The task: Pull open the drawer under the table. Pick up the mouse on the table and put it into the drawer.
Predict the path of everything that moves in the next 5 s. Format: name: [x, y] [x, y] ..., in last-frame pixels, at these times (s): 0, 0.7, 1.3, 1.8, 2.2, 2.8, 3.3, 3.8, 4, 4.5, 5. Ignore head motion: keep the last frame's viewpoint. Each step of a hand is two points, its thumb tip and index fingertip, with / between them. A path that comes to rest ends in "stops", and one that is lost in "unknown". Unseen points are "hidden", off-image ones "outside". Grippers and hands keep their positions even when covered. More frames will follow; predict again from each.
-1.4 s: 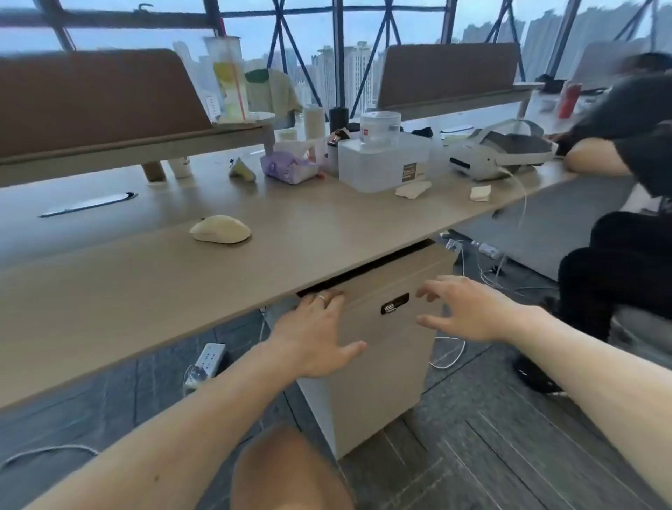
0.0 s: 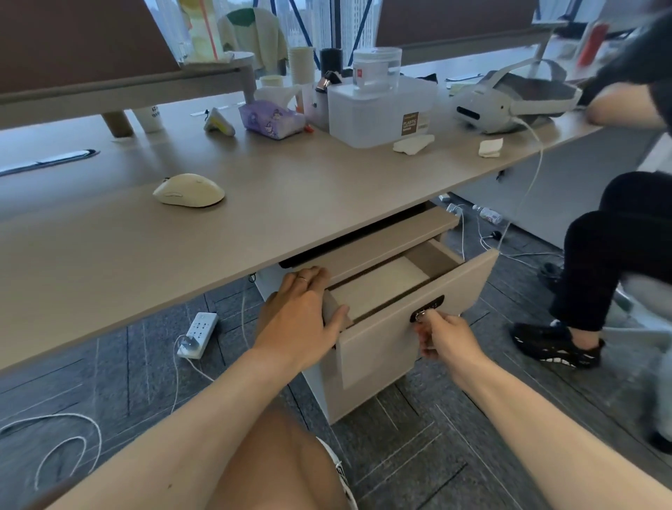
cream computer mouse: [189, 190] [189, 190] [189, 190] [189, 190] [189, 190] [170, 189] [310, 190] [449, 243] [447, 264] [410, 295] [410, 314]
light wooden drawer with black lock: [418, 319] [469, 372] [471, 374] [467, 379] stops
left hand: [345, 300]/[326, 263] [368, 325]/[326, 264] [372, 325]/[337, 270] [206, 248]/[171, 206] [120, 246]/[95, 223] [121, 246]/[97, 222] [236, 262]/[223, 231] [379, 331]/[347, 253] [375, 338]/[332, 255] [379, 335]/[337, 255] [377, 337]/[338, 257]
right hand: [422, 318]/[417, 325] [486, 375]/[476, 391] [487, 381]/[483, 413] [330, 248]/[352, 234] [179, 205]/[190, 169] [169, 202]/[158, 178] [313, 209]/[300, 182] [443, 257]/[434, 226] [441, 274]/[433, 243] [409, 310]/[399, 281] [405, 326]/[400, 295]

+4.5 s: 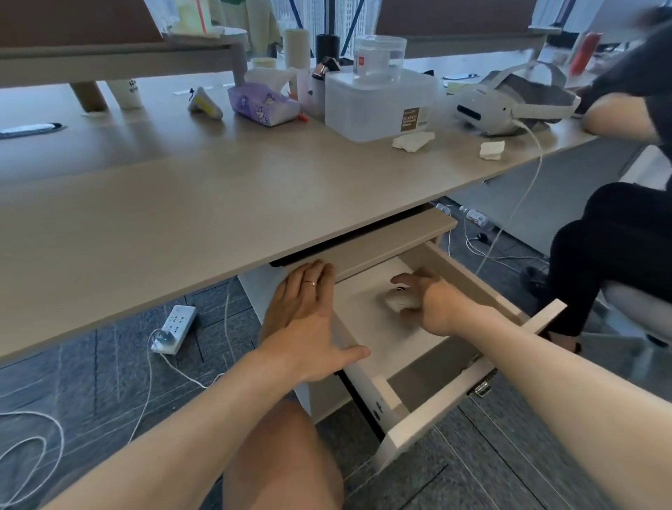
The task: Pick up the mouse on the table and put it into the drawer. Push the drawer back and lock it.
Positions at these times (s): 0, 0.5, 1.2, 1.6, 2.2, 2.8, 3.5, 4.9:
cream computer mouse: [407, 302] [407, 321] [408, 322] [410, 317] [424, 345] [424, 345] [424, 345] hidden
light wooden drawer with black lock: [462, 389] [462, 389] [462, 389] [462, 389] [461, 389] [442, 359] [392, 299] [376, 286]
left hand: [374, 344]/[332, 256] [373, 345]/[333, 258] [373, 346]/[333, 258] [372, 347]/[333, 259] [375, 349]/[330, 260] [398, 373]/[330, 266] [339, 309]/[333, 269] [331, 333]/[328, 263]
right hand: [402, 315]/[393, 284] [396, 331]/[392, 298] [420, 335]/[393, 298] [413, 334]/[402, 294] [480, 333]/[543, 290] [461, 308]/[471, 316] [405, 272]/[409, 270] [401, 290]/[419, 245]

